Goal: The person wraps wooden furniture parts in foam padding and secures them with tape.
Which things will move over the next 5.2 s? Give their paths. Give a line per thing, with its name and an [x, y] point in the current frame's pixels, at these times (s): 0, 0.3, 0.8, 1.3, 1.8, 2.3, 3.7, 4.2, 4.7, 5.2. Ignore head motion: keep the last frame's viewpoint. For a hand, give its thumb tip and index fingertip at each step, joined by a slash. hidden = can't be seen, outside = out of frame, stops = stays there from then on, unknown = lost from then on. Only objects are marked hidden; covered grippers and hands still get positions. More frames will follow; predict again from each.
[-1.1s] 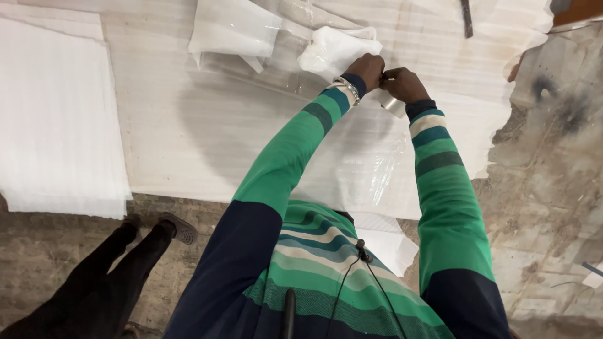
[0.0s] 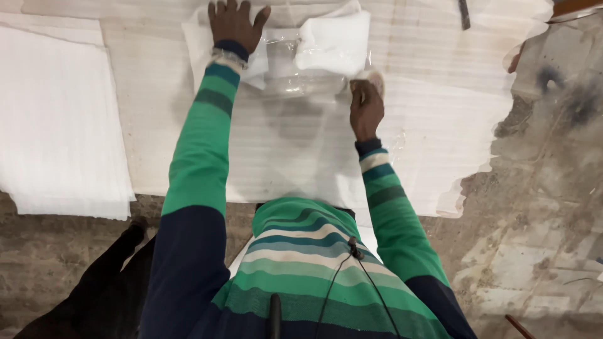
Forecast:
foam-wrapped furniture part bundle: [282, 60] [280, 67] [269, 64] [269, 64] [275, 59] [281, 59] [288, 68] [288, 66] [281, 56] [286, 60]
clear tape roll: [369, 86] [381, 80] [319, 89] [325, 97] [327, 95] [333, 95] [356, 116] [387, 111] [375, 125] [376, 141]
right hand: [358, 88]/[355, 85] [376, 72]/[372, 67] [320, 87]/[334, 51] [321, 92]/[322, 82] [327, 99]/[329, 77] [328, 100]/[328, 81] [350, 95]/[346, 94] [372, 109]/[372, 106] [352, 131]/[375, 105] [355, 129]/[379, 100]

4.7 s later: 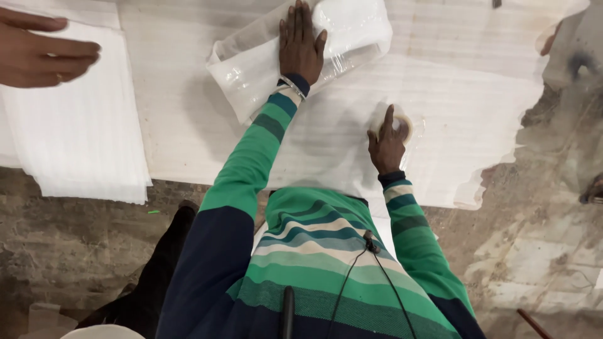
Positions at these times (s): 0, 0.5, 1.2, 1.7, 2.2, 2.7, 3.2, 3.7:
foam-wrapped furniture part bundle: [297, 52] [302, 56] [310, 63] [212, 59] hidden hidden hidden hidden
clear tape roll: [394, 127] [394, 144] [394, 144] [394, 144] [394, 144] [394, 144] [353, 139] [313, 229]
right hand: [370, 131]/[395, 104] [372, 129]/[399, 100] [322, 87]/[328, 75] [217, 43]/outside unknown

